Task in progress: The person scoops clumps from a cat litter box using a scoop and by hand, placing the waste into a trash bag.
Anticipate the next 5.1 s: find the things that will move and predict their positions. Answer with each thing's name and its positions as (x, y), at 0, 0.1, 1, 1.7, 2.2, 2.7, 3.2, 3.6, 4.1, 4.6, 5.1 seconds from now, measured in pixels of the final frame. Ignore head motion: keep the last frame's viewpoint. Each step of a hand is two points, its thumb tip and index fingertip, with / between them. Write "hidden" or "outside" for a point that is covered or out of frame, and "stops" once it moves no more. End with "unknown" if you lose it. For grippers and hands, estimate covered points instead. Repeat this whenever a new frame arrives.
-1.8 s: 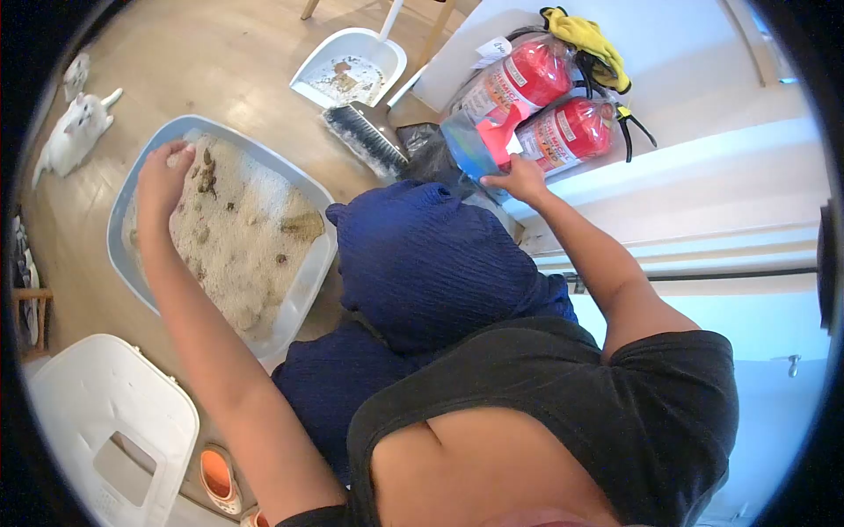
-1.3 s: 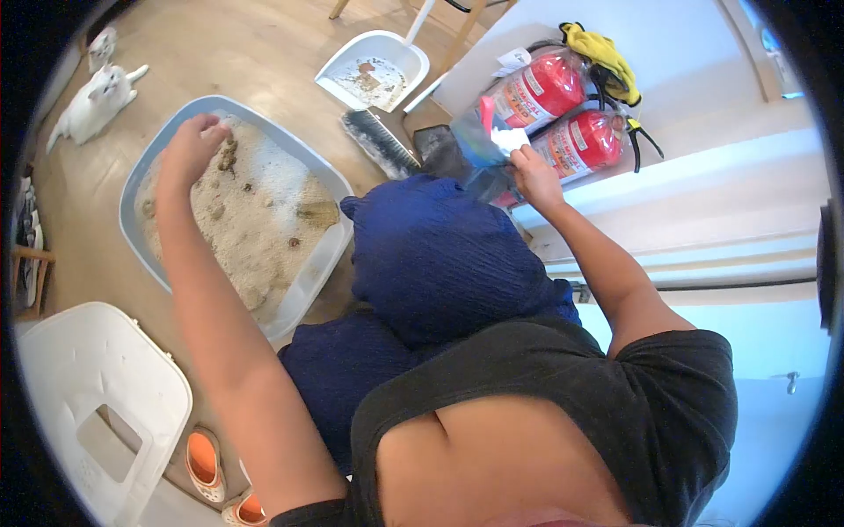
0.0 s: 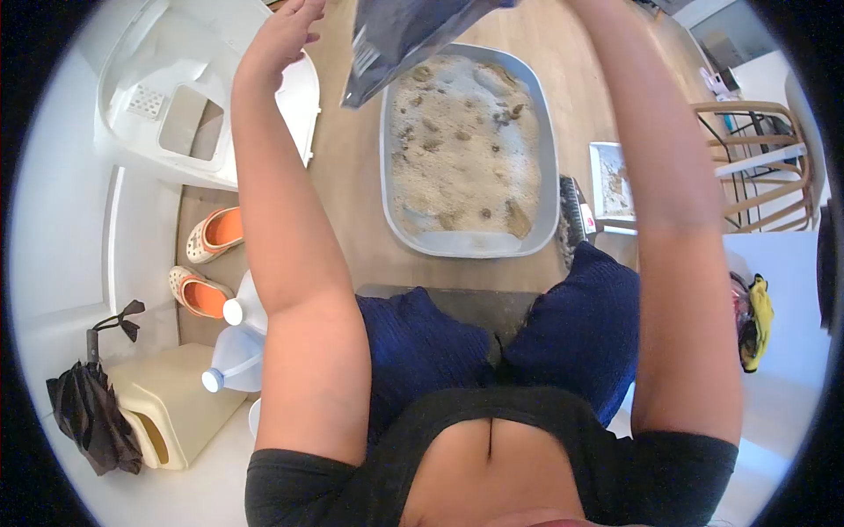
gray plastic trash bag: (410, 71) (371, 51) (315, 120) (330, 123) (332, 117) (339, 117) (350, 108) (364, 113) (368, 116) (341, 95) (353, 108)
pink litter scoop: hidden hidden (291, 84) (326, 98) (329, 80) (373, 54) (440, 39) (450, 41) (538, 95) (557, 140) (560, 123)

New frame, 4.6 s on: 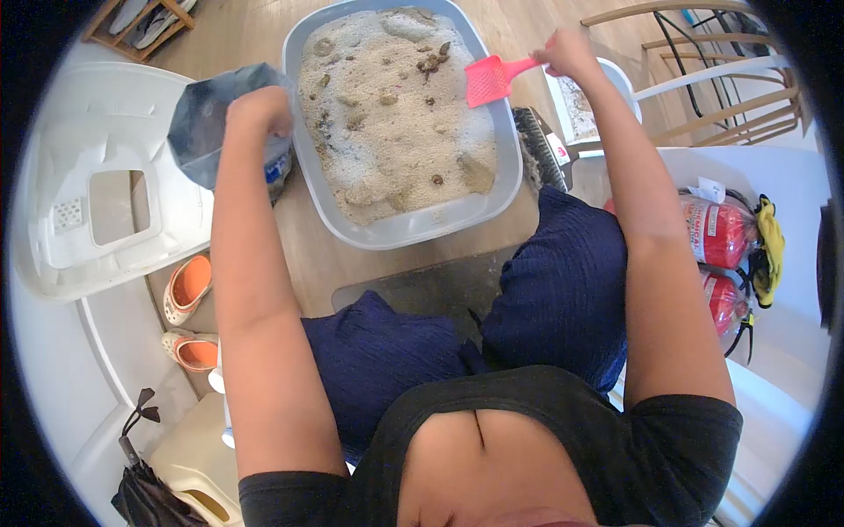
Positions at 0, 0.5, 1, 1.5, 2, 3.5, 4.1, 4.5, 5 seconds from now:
gray plastic trash bag: (224, 125) (238, 136) (238, 136) (238, 136) (238, 136) (238, 136) (238, 136) (258, 131) (260, 130)
pink litter scoop: (496, 76) (493, 56) (480, 85) (484, 79) (489, 56) (437, 73) (409, 55) (407, 51) (413, 44)
left hand: (283, 137)/(274, 124) (267, 138)/(260, 124) (274, 135)/(266, 123) (274, 136)/(266, 123) (277, 134)/(270, 122) (282, 138)/(270, 125) (281, 136)/(271, 126) (273, 84)/(263, 81) (241, 77)/(234, 70)
right hand: (532, 55)/(551, 54) (533, 54)/(539, 55) (504, 72)/(519, 66) (508, 66)/(522, 60) (509, 47)/(534, 41) (469, 79)/(473, 84) (452, 65)/(456, 74) (454, 62)/(457, 68) (459, 56)/(460, 59)

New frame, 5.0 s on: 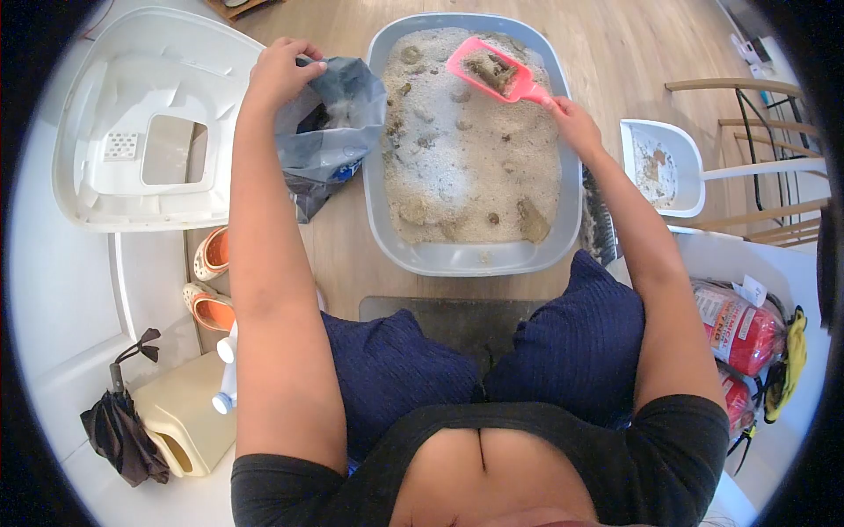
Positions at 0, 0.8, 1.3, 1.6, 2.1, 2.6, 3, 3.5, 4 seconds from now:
gray plastic trash bag: (330, 125) (329, 126) (333, 122) (330, 119) (330, 121) (324, 131) (325, 123) (313, 169) (313, 169)
pink litter scoop: (500, 75) (495, 75) (476, 79) (475, 69) (472, 78) (316, 87) (499, 62) (542, 115) (542, 115)
left hand: (322, 67)/(316, 58) (312, 71)/(311, 59) (302, 79)/(320, 73) (303, 82)/(320, 72) (295, 81)/(315, 71) (275, 87)/(288, 71) (335, 55)/(340, 35) (475, 66)/(471, 75) outside
right hand: (543, 99)/(543, 102) (543, 97)/(547, 99) (529, 97)/(536, 98) (527, 91)/(534, 93) (531, 92)/(538, 94) (371, 81)/(372, 62) (552, 67)/(567, 65) (532, 91)/(530, 79) (630, 40)/(595, 26)

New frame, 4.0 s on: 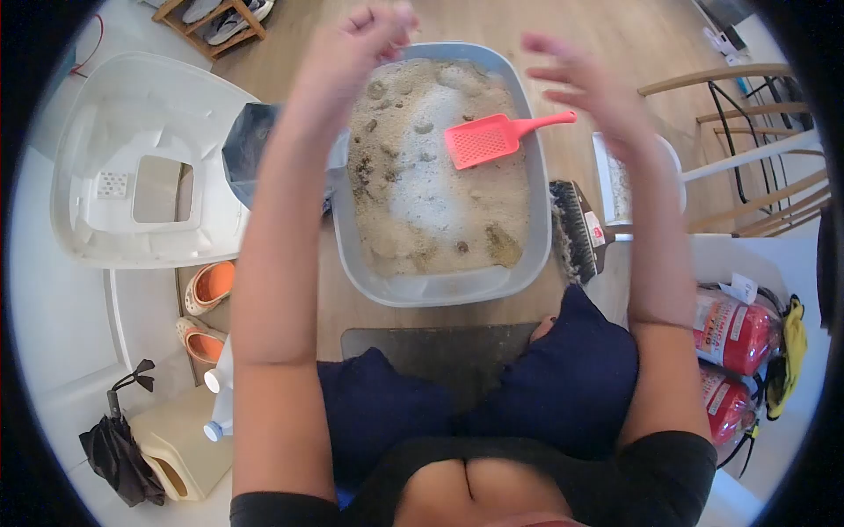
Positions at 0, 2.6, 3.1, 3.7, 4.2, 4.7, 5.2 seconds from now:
gray plastic trash bag: (257, 152) (257, 152) (257, 152) (257, 152) (257, 152) (257, 152) (303, 187)
pink litter scoop: (493, 138) hidden (494, 152) (504, 157) (504, 157) (504, 157) (491, 137)

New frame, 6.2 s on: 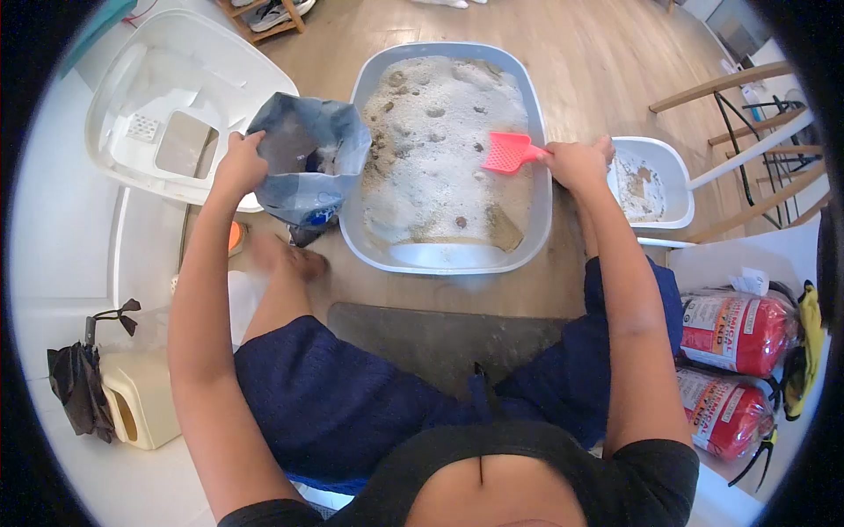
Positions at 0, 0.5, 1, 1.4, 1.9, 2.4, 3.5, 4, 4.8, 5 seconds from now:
gray plastic trash bag: (310, 161) (310, 161) (311, 162) (314, 161) (325, 157) (326, 157) (320, 159) (294, 156) (306, 152) (304, 152)
pink litter scoop: (512, 153) (469, 149) (463, 159) (467, 145) (458, 132) (452, 131) (446, 122) (434, 124) (406, 141) (419, 144)
left hand: (253, 160)/(259, 133) (255, 166)/(262, 134) (263, 161)/(270, 134) (274, 137)/(283, 111) (281, 129)/(290, 98) (285, 136)/(291, 102) (279, 144)/(287, 115) (235, 137)/(234, 113) (258, 149)/(259, 105) (256, 152)/(256, 108)
right hand: (542, 158)/(554, 159) (496, 155)/(504, 154) (487, 173)/(497, 177) (490, 152)/(503, 163) (484, 133)/(488, 137) (472, 144)/(474, 144) (481, 146)/(481, 146) (479, 140)/(479, 137) (427, 147)/(442, 148) (450, 156)/(453, 157)

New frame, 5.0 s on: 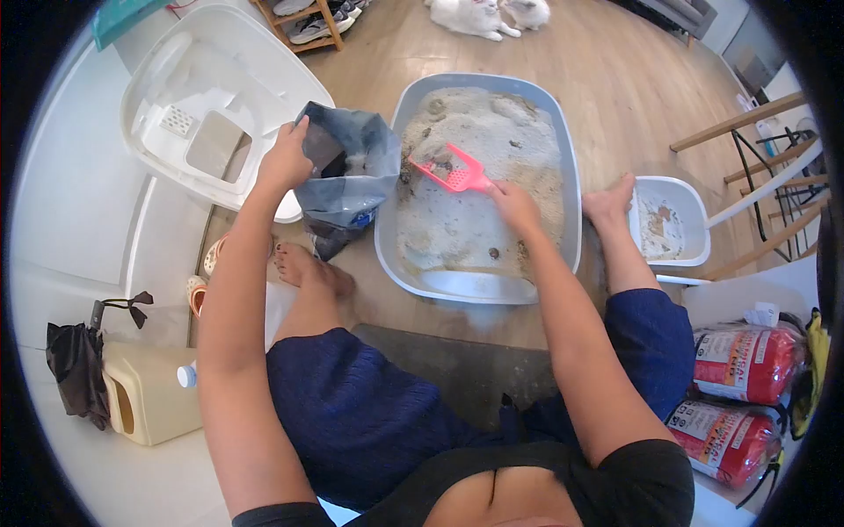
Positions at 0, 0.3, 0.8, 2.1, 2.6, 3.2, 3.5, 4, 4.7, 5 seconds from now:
pink litter scoop: (458, 173) (458, 181) (435, 169) (433, 181) (475, 162) (483, 153) (477, 157) (453, 136) (419, 125) (502, 157)
left hand: (299, 162)/(302, 117) (301, 161)/(306, 116) (297, 160)/(304, 116) (300, 162)/(306, 117) (303, 161)/(309, 116) (306, 160)/(313, 116) (305, 159)/(313, 116) (317, 193)/(307, 119) (307, 173)/(309, 127) (322, 161)/(319, 130)
right hand: (488, 187)/(489, 188) (493, 188)/(496, 189) (468, 169)/(474, 170) (470, 172)/(473, 171) (518, 170)/(521, 168) (523, 165)/(528, 164) (524, 161)/(528, 159) (505, 132)/(510, 132) (466, 126)/(475, 120) (538, 157)/(545, 154)

